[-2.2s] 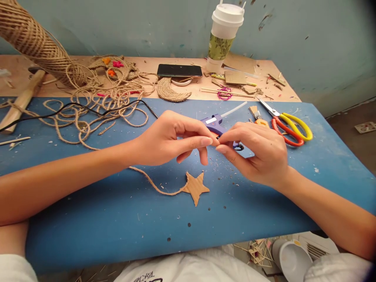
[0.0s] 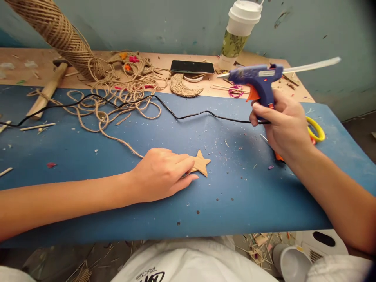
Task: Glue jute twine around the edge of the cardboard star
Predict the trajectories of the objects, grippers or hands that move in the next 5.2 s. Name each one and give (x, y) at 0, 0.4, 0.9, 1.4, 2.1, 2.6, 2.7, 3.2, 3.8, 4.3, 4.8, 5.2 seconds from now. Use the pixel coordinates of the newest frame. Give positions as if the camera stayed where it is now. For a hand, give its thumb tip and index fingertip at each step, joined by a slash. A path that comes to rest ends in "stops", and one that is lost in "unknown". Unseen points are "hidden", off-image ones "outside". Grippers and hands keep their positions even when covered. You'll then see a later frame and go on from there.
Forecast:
blue hot glue gun: (259, 79) (263, 89) (246, 107) (238, 116) (218, 135) (218, 141) (219, 143) (217, 145) (218, 150) (216, 148) stops
cardboard star: (200, 164) (200, 160) (199, 156) (200, 156) (198, 158) stops
jute twine strand: (137, 154) (135, 147) (186, 154) (187, 154) (187, 154) (186, 155) (186, 155) stops
left hand: (195, 173)/(183, 174) (185, 166)/(183, 170) (182, 155)/(179, 159) (183, 154)/(182, 158) (186, 154)/(185, 157) (186, 153)/(185, 157) (185, 154)/(184, 158) (185, 154)/(184, 159) (186, 154)/(185, 157) (186, 154)/(183, 158) stops
right hand: (252, 106)/(255, 99) (251, 108)/(259, 107) (241, 128)/(257, 130) (239, 135)/(268, 137) (226, 145)/(226, 140) (222, 151)/(230, 145) (221, 152)/(230, 147) (219, 154)/(229, 148) (224, 157)/(228, 152) (221, 153)/(230, 152) (219, 154)/(229, 150) (217, 157)/(227, 150)

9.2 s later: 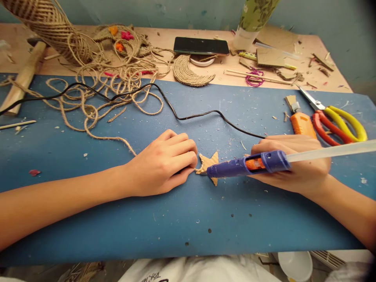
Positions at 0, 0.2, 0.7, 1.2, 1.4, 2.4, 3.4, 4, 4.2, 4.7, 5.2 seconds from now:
blue hot glue gun: (253, 164) (253, 162) (254, 160) (255, 160) (256, 160) (264, 157) (264, 91) (258, 94) stops
cardboard star: (209, 167) (209, 167) (209, 167) (209, 168) (209, 168) (209, 167) (213, 169) (213, 169) (213, 169) (216, 176) (216, 180)

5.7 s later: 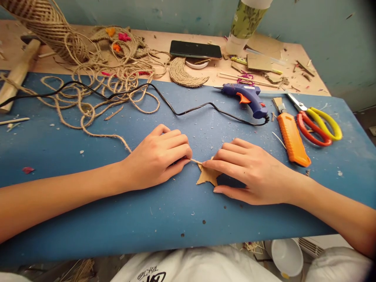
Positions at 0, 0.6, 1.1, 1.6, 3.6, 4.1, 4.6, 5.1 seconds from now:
cardboard star: (209, 174) (209, 174) (209, 174) (200, 181) (200, 181) (201, 183) (198, 185) (191, 190)
jute twine strand: (195, 161) (195, 161) (195, 161) (195, 162) (194, 163) (195, 165) (203, 167) (194, 174)
thin wooden stick: hidden hidden hidden hidden (304, 195) (224, 184) (221, 202) (229, 213)
left hand: (187, 156)/(186, 160) (187, 156)/(186, 161) (189, 156)/(186, 161) (189, 155)/(188, 159) (191, 158)/(186, 160) (193, 160)/(188, 163) (201, 187)/(198, 168) (199, 199)/(190, 168)
right hand: (214, 187)/(205, 167) (214, 186)/(203, 166) (213, 186)/(206, 164) (262, 113)/(263, 125) (241, 183)/(230, 180) (213, 188)/(215, 175) (207, 180)/(214, 183) (207, 191)/(208, 188)

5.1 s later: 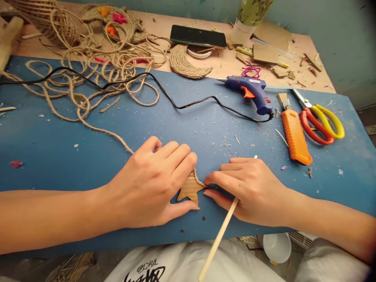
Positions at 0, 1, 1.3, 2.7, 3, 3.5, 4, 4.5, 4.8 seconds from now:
cardboard star: (192, 187) (197, 179) stops
thin wooden stick: (230, 211) (235, 197) (234, 196) (233, 196) (233, 195) (253, 189) (285, 179) (279, 188) (278, 190)
left hand: (199, 197)/(191, 165) (189, 188)/(198, 166) (190, 187)/(198, 165) (192, 188)/(194, 176) (190, 189)/(190, 178) (192, 188)/(193, 176) (192, 188)/(192, 176) (192, 188)/(190, 177) (192, 189)/(189, 178)
right hand: (208, 188)/(209, 185) (210, 178)/(209, 168) (210, 177)/(208, 172) (213, 177)/(213, 175) (211, 178)/(212, 174) unknown

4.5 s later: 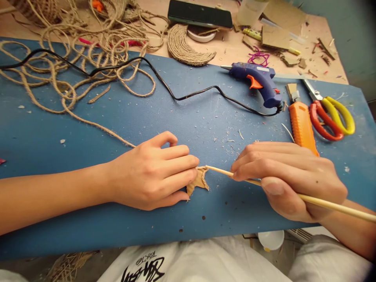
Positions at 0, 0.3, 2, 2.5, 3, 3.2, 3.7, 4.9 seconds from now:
thin wooden stick: (294, 195) (292, 197) hidden (288, 195) (293, 183) (291, 186) (291, 180) (281, 220)

